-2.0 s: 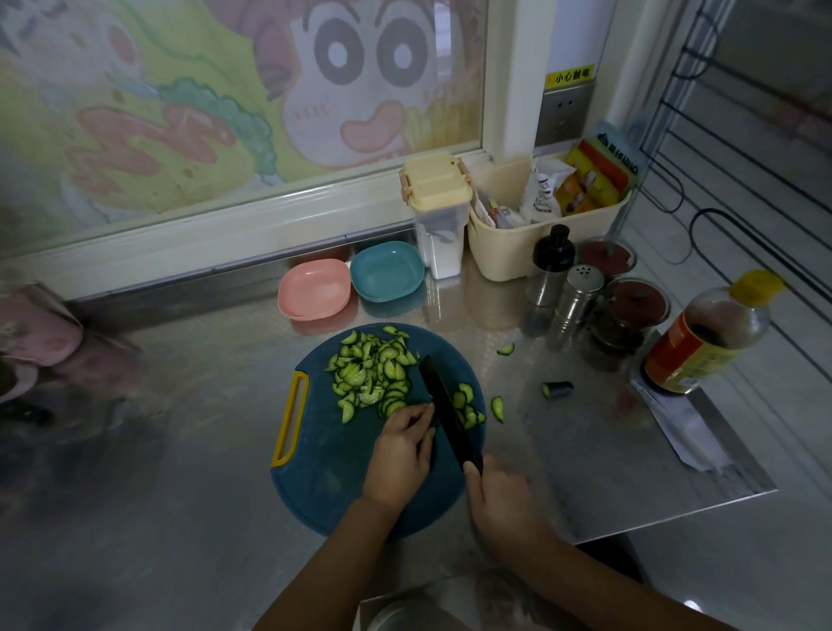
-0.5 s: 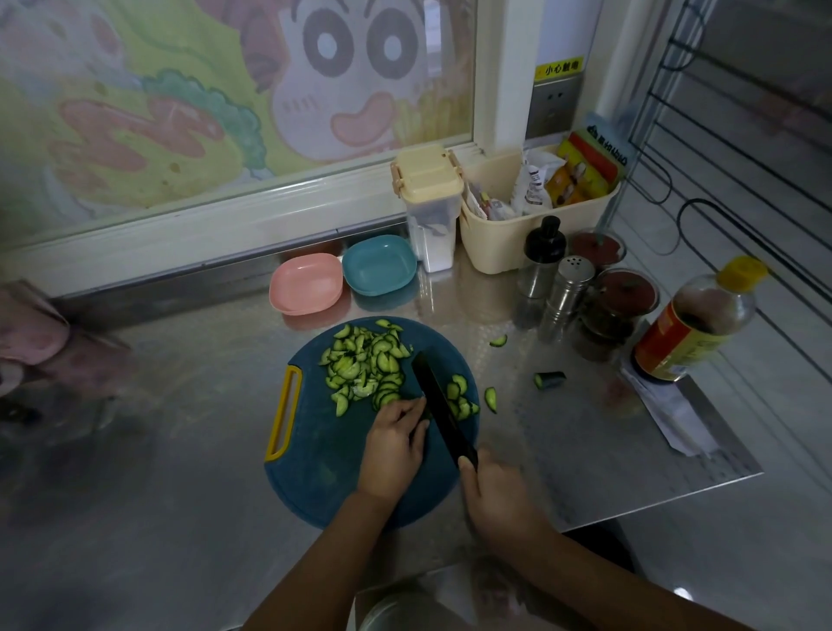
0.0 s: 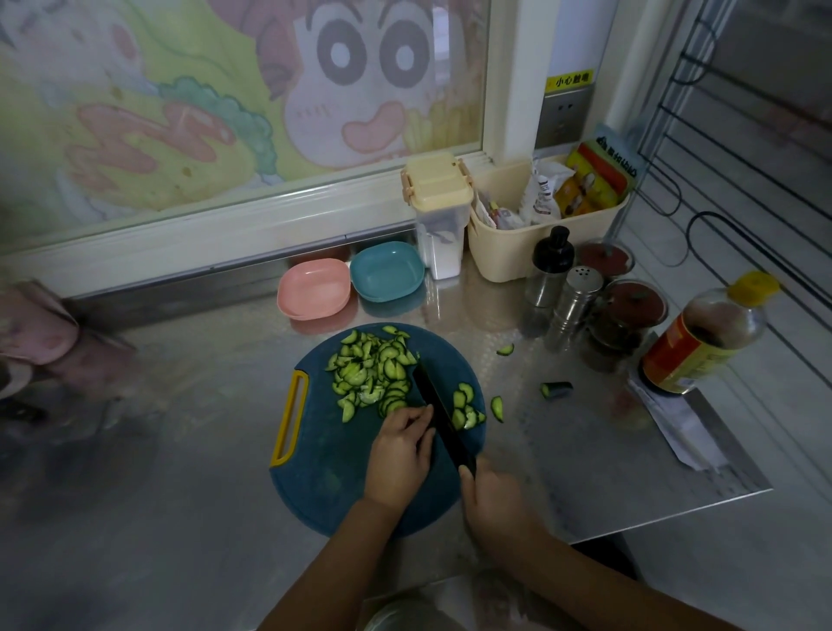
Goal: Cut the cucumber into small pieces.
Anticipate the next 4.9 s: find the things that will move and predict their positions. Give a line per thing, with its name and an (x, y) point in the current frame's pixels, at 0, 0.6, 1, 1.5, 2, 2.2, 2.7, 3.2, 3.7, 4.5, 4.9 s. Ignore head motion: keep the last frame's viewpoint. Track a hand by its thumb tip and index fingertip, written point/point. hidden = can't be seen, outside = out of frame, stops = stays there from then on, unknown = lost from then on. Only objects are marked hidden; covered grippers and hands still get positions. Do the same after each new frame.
right hand: (460, 452)/(467, 454) (472, 458)/(473, 463) (471, 458)/(471, 464) (460, 466)/(468, 486) (467, 456)/(468, 463) (473, 455)/(471, 464) (469, 459)/(471, 468) (464, 470)/(464, 505) (462, 465)/(466, 473) (465, 467)/(466, 468) (455, 479)/(466, 500)

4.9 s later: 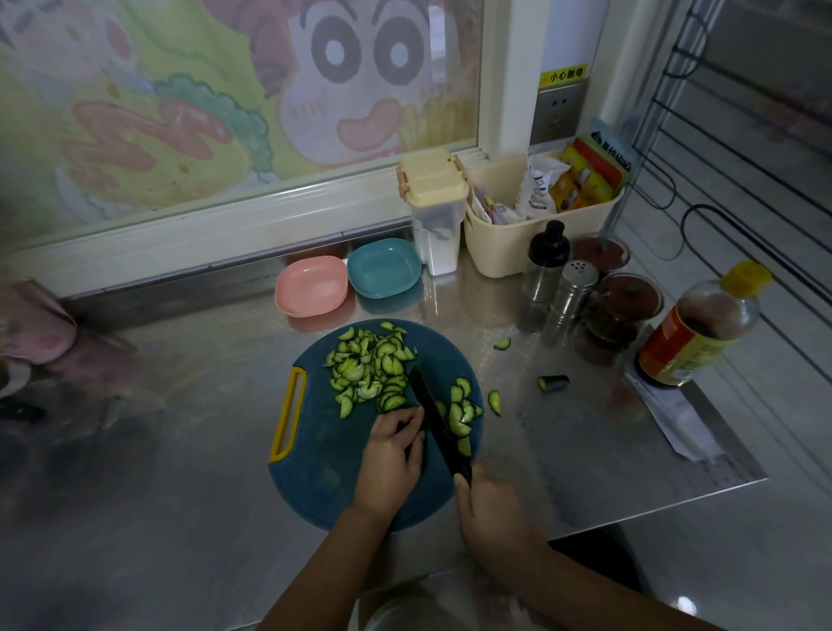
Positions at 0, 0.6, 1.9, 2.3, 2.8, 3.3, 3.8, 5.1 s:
black kitchen knife: (445, 440) (447, 439) (444, 452) (451, 435) (450, 388) (440, 388) (448, 373) (490, 331)
long dark green cucumber piece: (408, 449) (407, 447) (407, 449) (407, 452) (404, 459) (400, 465) (396, 472) (396, 472)
left hand: (418, 434)/(421, 410) (418, 432)/(420, 408) (418, 436)/(419, 412) (419, 445)/(423, 419) (439, 442)/(417, 360) (441, 435)/(425, 358) (389, 405)/(363, 367) (424, 405)/(413, 381)
right hand: (453, 471)/(464, 493) (461, 456)/(465, 463) (457, 478)/(462, 473) (465, 457)/(467, 462) (451, 390)/(465, 373) (486, 445)/(481, 411) (473, 373)/(479, 355) (512, 354)/(540, 362)

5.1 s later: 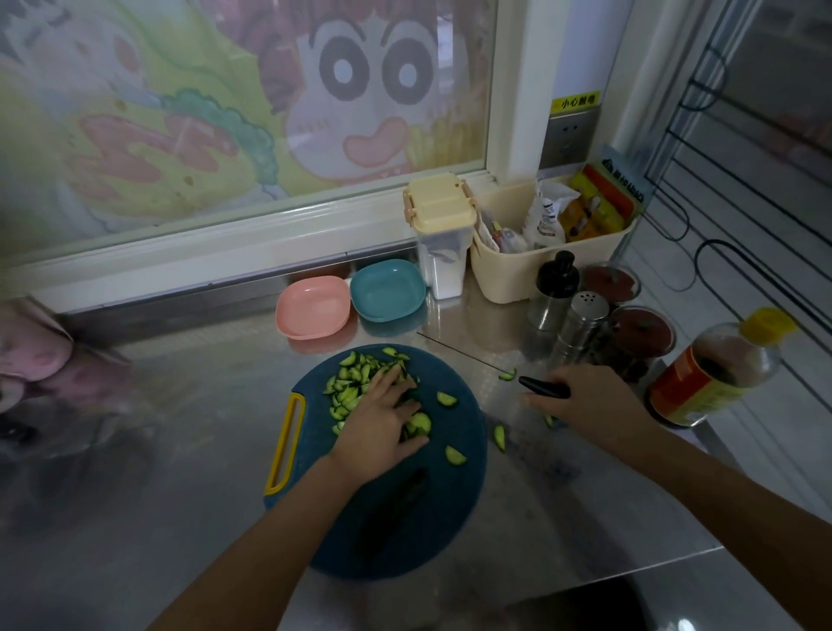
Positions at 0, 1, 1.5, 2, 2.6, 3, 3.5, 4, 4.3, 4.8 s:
black kitchen knife: (497, 368) (501, 374) (482, 396) (491, 434) (489, 430) (481, 435) (482, 432) (484, 430) (482, 431) (471, 430)
long dark green cucumber piece: (394, 511) (394, 511) (394, 511) (453, 465) (451, 444) (449, 450) stops
left hand: (426, 440)/(416, 413) (417, 435)/(421, 433) (423, 461)/(425, 440) (461, 459)/(460, 426) (450, 446)/(449, 419) stops
right hand: (519, 394)/(548, 404) (523, 402)/(553, 416) (504, 415)/(521, 446) (507, 460)/(513, 477) (505, 457)/(509, 460) (495, 458)/(496, 465) (501, 455)/(501, 464) (501, 454)/(502, 465) (498, 454)/(501, 467) (489, 455)/(490, 469)

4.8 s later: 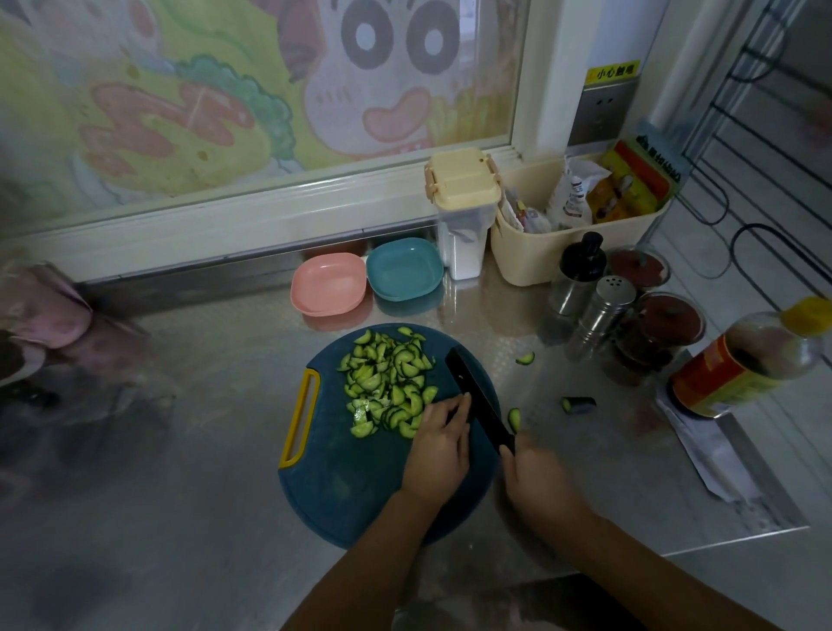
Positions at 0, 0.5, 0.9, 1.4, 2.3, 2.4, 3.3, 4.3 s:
long dark green cucumber piece: (460, 435) (458, 435) (459, 435) (459, 434) (457, 435) (454, 437) (454, 437) (447, 455)
left hand: (463, 424)/(466, 396) (463, 421)/(466, 394) (464, 421)/(466, 397) (463, 420)/(466, 397) (463, 418)/(464, 394) (464, 418)/(463, 395) (462, 423)/(463, 401) (434, 421)/(417, 369)
right hand: (505, 438)/(505, 452) (510, 437)/(514, 456) (510, 439)/(512, 456) (508, 438)/(511, 453) (506, 439)/(511, 462) (507, 439)/(512, 461) (504, 433)/(508, 445) (517, 404)/(511, 390)

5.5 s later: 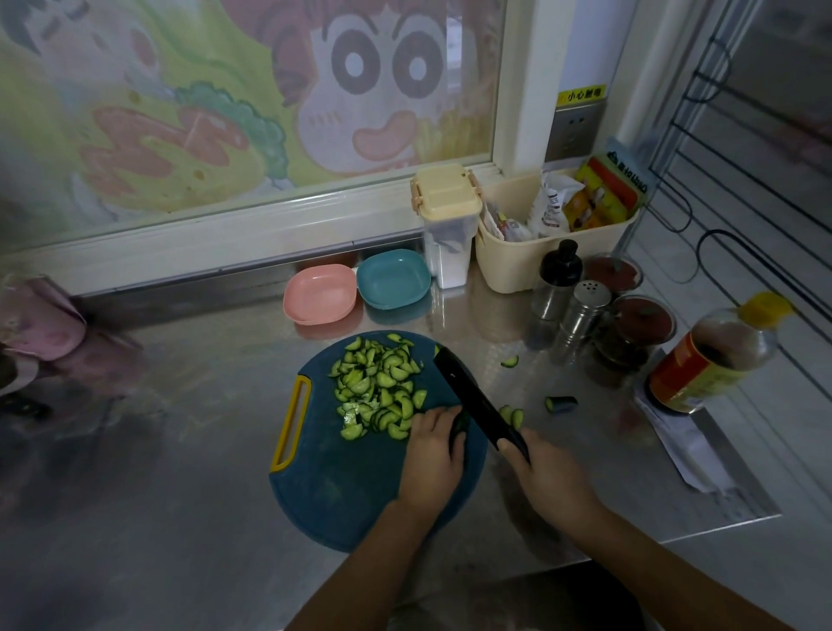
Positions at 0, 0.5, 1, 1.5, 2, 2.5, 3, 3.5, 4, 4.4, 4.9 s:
black kitchen knife: (485, 410) (486, 406) (473, 390) (486, 408) (483, 408) (488, 408) (484, 409) (471, 408) (477, 407) stops
left hand: (458, 432)/(459, 406) (446, 395)/(429, 356) (401, 391)/(392, 371) (464, 433)/(460, 402) (459, 426)/(459, 397) stops
right hand: (501, 435)/(503, 445) (504, 422)/(511, 419) (509, 431)/(525, 414) (505, 432)/(510, 441) (497, 433)/(501, 452) (501, 428)/(505, 448) (499, 429)/(504, 451) (485, 433)/(490, 448) stops

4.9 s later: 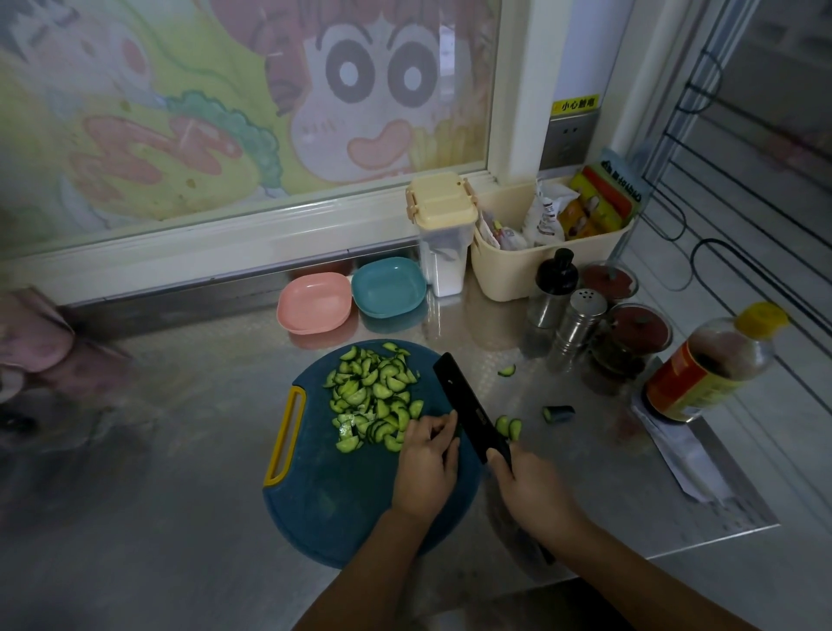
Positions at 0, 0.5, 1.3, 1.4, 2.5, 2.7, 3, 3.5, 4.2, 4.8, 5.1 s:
black kitchen knife: (477, 420) (464, 417) (470, 416) (469, 416) (463, 410) (461, 428) (452, 422) (473, 399) (496, 377) (494, 418) (478, 412)
long dark green cucumber piece: (446, 453) (444, 450) (440, 443) (440, 442) (428, 477) (428, 477) (428, 477) (428, 477) (428, 477) (443, 453) (453, 427)
left hand: (454, 437)/(454, 413) (454, 436)/(453, 409) (446, 431)/(447, 412) (447, 432)/(447, 414) (437, 444)/(421, 396) (454, 459)/(456, 404) (416, 452)/(405, 395) (393, 426)/(386, 402) (442, 408)/(439, 398) (454, 451)/(449, 424) (466, 426)/(457, 407)
right hand: (491, 443)/(494, 461) (477, 445)/(486, 472) (483, 442)/(487, 464) (482, 443)/(487, 466) (483, 433)/(491, 430) (500, 451)/(490, 437) (531, 482)/(506, 453) (511, 429)/(521, 432) (510, 413)/(543, 432) (505, 444)/(508, 446) (491, 430)/(493, 445)

